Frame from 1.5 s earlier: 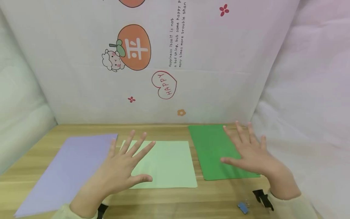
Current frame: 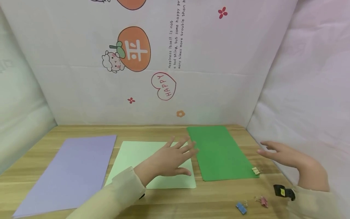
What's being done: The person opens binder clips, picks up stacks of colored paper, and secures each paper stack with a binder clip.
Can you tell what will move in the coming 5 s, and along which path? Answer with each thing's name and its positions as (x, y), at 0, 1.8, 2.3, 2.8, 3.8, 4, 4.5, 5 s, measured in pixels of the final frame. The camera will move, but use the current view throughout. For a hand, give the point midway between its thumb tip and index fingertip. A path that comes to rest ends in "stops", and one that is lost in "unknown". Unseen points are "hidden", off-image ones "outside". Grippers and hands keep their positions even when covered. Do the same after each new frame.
yellow binder clip: (255, 171) (255, 171) (256, 168) (257, 161) (250, 144) (250, 141) (252, 135) (249, 134)
left hand: (198, 162) (222, 170) (221, 171) unknown

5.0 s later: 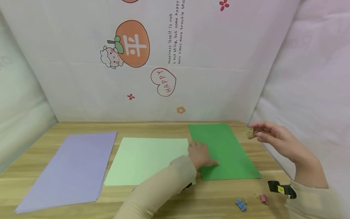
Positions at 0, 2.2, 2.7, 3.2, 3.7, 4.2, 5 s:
dark green paper stack: (222, 151) (225, 154) (225, 149) (213, 127) (188, 107) (173, 102) (172, 100)
yellow binder clip: (250, 132) (248, 134) (252, 129) (253, 120) (243, 107) (223, 105) (216, 105)
left hand: (214, 154) (207, 153) (204, 146) (191, 129) (165, 117) (148, 116) (146, 117)
right hand: (257, 130) (255, 131) (258, 129) (261, 123) (252, 107) (231, 106) (225, 105)

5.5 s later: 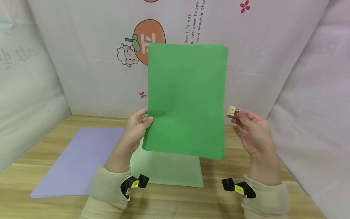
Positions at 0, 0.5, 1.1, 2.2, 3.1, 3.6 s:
dark green paper stack: (186, 100) (188, 100) (189, 101) (200, 104) (218, 109) (222, 115)
yellow binder clip: (232, 111) (228, 113) (227, 114) (235, 112) (253, 115) (255, 120)
left hand: (158, 115) (159, 116) (160, 116) (171, 121) (190, 124) (198, 130)
right hand: (239, 111) (235, 113) (234, 113) (243, 111) (263, 114) (264, 119)

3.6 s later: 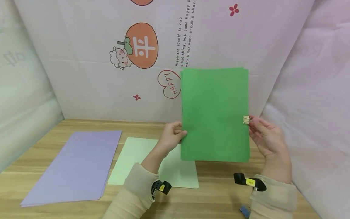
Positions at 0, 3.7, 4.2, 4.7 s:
dark green paper stack: (215, 115) (227, 156) stops
yellow binder clip: (246, 120) (251, 154) stops
left hand: (192, 131) (209, 159) (207, 159) (199, 156)
right hand: (254, 118) (258, 150) unknown

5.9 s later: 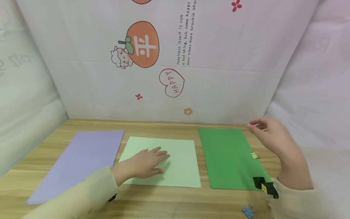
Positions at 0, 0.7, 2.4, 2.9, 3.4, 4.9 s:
blue binder clip: (248, 212) (248, 212) hidden (243, 204) (232, 181) (212, 135)
left hand: (170, 164) (158, 165) stops
right hand: (252, 124) (254, 144) unknown

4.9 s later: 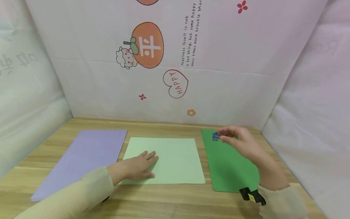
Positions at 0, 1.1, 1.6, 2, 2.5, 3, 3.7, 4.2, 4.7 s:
blue binder clip: (215, 136) (212, 126) (212, 125) (211, 126) (211, 126) (212, 125) stops
left hand: (159, 167) (168, 152) (167, 145) (166, 146) (166, 146) (167, 146) (164, 141) (161, 140) (157, 135)
right hand: (222, 135) (218, 125) stops

